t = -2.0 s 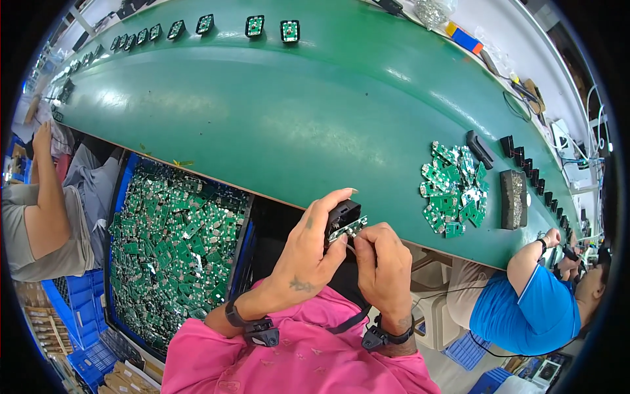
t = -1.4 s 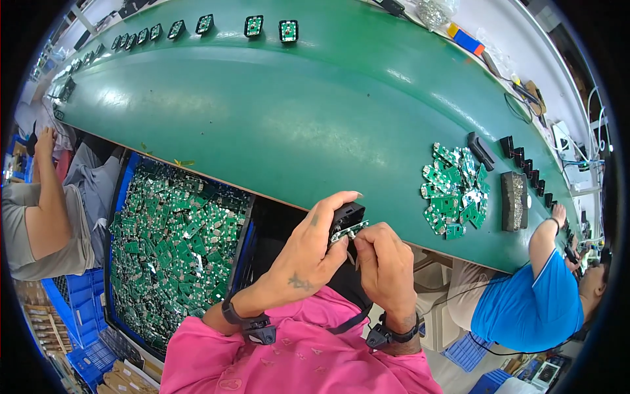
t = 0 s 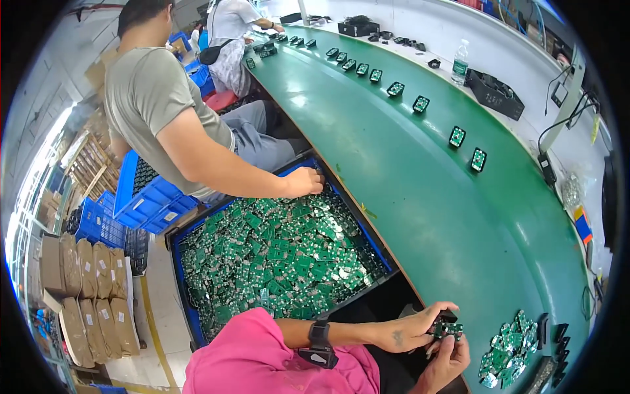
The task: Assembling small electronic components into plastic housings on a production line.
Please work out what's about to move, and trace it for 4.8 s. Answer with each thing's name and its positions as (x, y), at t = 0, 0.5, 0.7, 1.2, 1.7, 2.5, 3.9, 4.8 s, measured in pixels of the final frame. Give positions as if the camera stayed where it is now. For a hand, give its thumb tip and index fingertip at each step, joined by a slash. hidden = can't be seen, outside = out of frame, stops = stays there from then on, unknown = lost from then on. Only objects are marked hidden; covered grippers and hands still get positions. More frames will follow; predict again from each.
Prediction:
black plastic housing: (446, 321) (452, 338) (442, 322) (439, 328) (443, 330) (438, 333) (476, 273) (511, 234)
green circuit board: (450, 331) (439, 351) (432, 337) (439, 331) (441, 332) (437, 334) (475, 273) (510, 233)
left hand: (432, 338)/(454, 310) (431, 345)/(462, 327) (427, 334)/(455, 307) (427, 337)/(450, 312) (435, 330)/(454, 311) (434, 330)/(451, 318) (474, 269)/(477, 269) (508, 224)/(507, 234)
right hand: (453, 334)/(446, 337) (448, 348)/(444, 359) (442, 336)/(442, 347) (446, 330)/(446, 338) (450, 328)/(450, 329) (447, 328)/(447, 337) (471, 293)/(480, 281) (454, 309)/(461, 304)

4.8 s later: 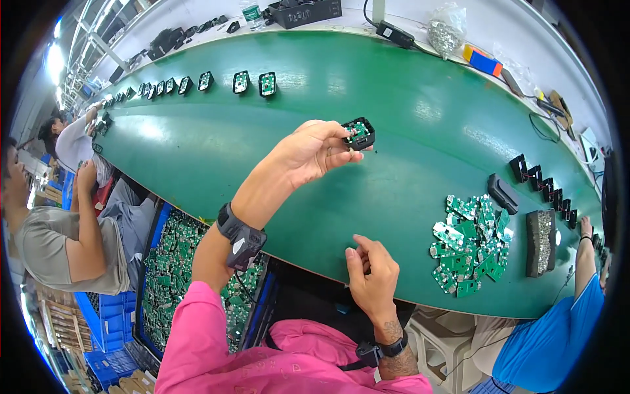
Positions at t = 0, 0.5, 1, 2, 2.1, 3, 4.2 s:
black plastic housing: (358, 133) (368, 133) (319, 87) (307, 82) stops
green circuit board: (356, 133) (366, 131) (319, 87) (307, 82) stops
black plastic housing: (519, 168) (519, 168) (519, 168) (350, 265) (350, 264) (365, 262) (362, 261)
left hand: (345, 126)/(359, 135) (358, 126)/(370, 134) (316, 87)/(318, 78) (341, 237)/(359, 240) (338, 239)/(359, 243) (352, 270)/(366, 254) (345, 292)/(347, 243)
right hand: (351, 251)/(356, 240) (350, 253)/(355, 242) (491, 216)/(494, 206) (421, 256)/(435, 227) (446, 232)/(459, 209) (350, 308)/(350, 287) (360, 295)/(363, 293)

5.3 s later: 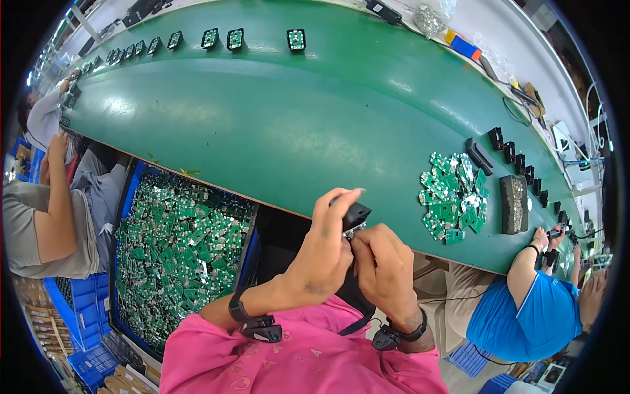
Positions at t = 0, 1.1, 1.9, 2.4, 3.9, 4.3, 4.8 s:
black plastic housing: (352, 214) (366, 235) (368, 229) (364, 224) (319, 52) (319, 44) (319, 44)
green circuit board: (353, 231) (359, 256) (361, 243) (364, 228) (319, 52) (319, 44) (319, 44)
left hand: (341, 245)/(356, 192) (361, 246)/(374, 210) (339, 240)/(361, 201) (350, 240)/(357, 202) (321, 55)/(320, 43) (326, 93)/(324, 86) (369, 252)/(394, 222)
right hand: (359, 242)/(362, 239) (374, 238)/(380, 250) (367, 236)/(371, 244) (369, 223)/(377, 234) (373, 188)/(365, 188) (372, 195)/(365, 193) (359, 263)/(348, 234)

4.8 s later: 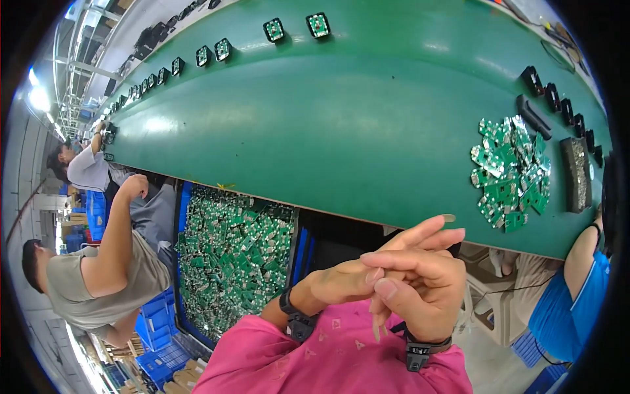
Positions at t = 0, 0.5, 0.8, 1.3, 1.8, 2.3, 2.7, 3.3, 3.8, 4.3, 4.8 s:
black plastic housing: (533, 81) (533, 81) (533, 81) (533, 81) (533, 81) (533, 81) (533, 81) (456, 68) (444, 94) (468, 113) (468, 114)
green circuit board: hidden hidden hidden hidden hidden hidden hidden hidden hidden (474, 140) (470, 153)
left hand: (386, 275)/(437, 218) (390, 292)/(441, 220) (417, 303)/(437, 238) (433, 290)/(453, 280) (448, 280)/(462, 271) (433, 201)/(439, 181) (432, 93)/(426, 102) (444, 83)/(430, 67) (436, 82)/(450, 90) (465, 109)/(475, 117) (461, 106)/(475, 115)
right hand: (383, 281)/(368, 250) (392, 290)/(374, 269) (430, 276)/(368, 273) (436, 286)/(386, 270) (443, 281)/(404, 267) (439, 228)/(400, 229) (520, 111)/(528, 100) (466, 101)/(471, 68) (497, 174)/(508, 162) (482, 154)/(482, 137) (479, 157)/(482, 145)

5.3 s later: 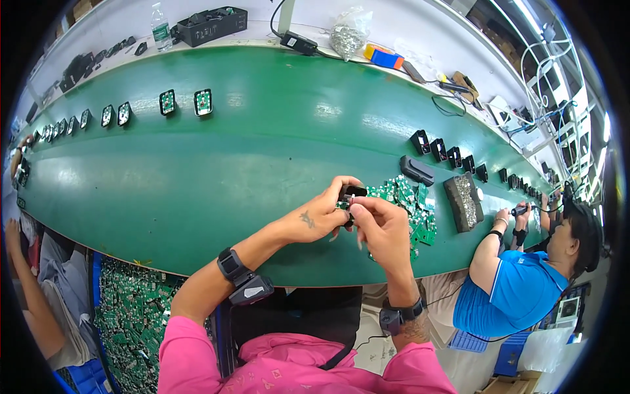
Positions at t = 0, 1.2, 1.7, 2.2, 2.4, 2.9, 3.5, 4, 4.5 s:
black plastic housing: (352, 197) (360, 200) (354, 186) (362, 185) (368, 193) (368, 185) (377, 194) stops
green circuit board: (346, 205) (359, 211) (355, 203) (370, 201) (382, 206) (370, 209) (380, 210) (378, 194) (373, 194)
left hand: (348, 213)/(358, 186) (345, 220)/(363, 182) (345, 216)/(354, 171) (362, 220)/(370, 167) (369, 221)/(383, 180) (370, 213)/(377, 173) (363, 210)/(384, 169) (369, 203)/(381, 174) (364, 198)/(371, 173)
right hand: (359, 207)/(356, 202) (363, 222)/(365, 221) (364, 208)/(364, 208) (384, 208)/(382, 216) (398, 200)/(390, 216) (376, 208)/(377, 230) (384, 202)/(387, 219) (382, 193)/(387, 200) (375, 194)/(376, 180)

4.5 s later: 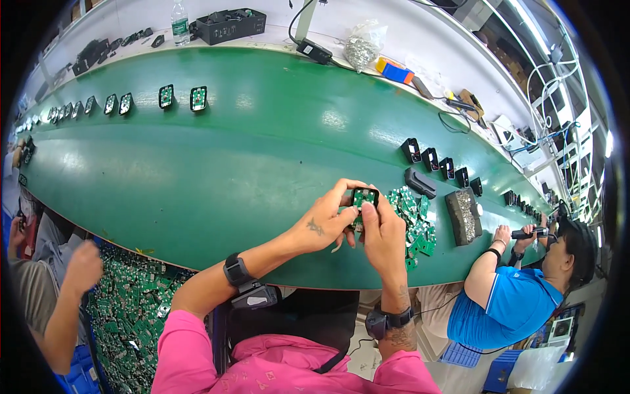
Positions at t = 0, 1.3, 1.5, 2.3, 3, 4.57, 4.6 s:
black plastic housing: (364, 207) (248, 96) stops
green circuit board: (363, 207) (248, 96) stops
black plastic housing: (411, 150) (407, 147) (409, 146) (318, 223) (329, 231) (324, 226) (325, 226)
green circuit board: hidden hidden hidden (378, 231) (334, 230) (328, 232) (328, 233)
left hand: (354, 210)/(364, 186) (240, 94)/(238, 86) (267, 91)/(260, 80) (303, 213)/(315, 202) (321, 228)/(328, 211) (324, 240)/(325, 211) (324, 239)/(324, 211)
right hand: (366, 206)/(369, 192) (405, 156)/(419, 158) (401, 153)/(415, 155) (386, 227)/(396, 226) (345, 225)/(350, 230) (340, 237)/(337, 235) (341, 238)/(339, 236)

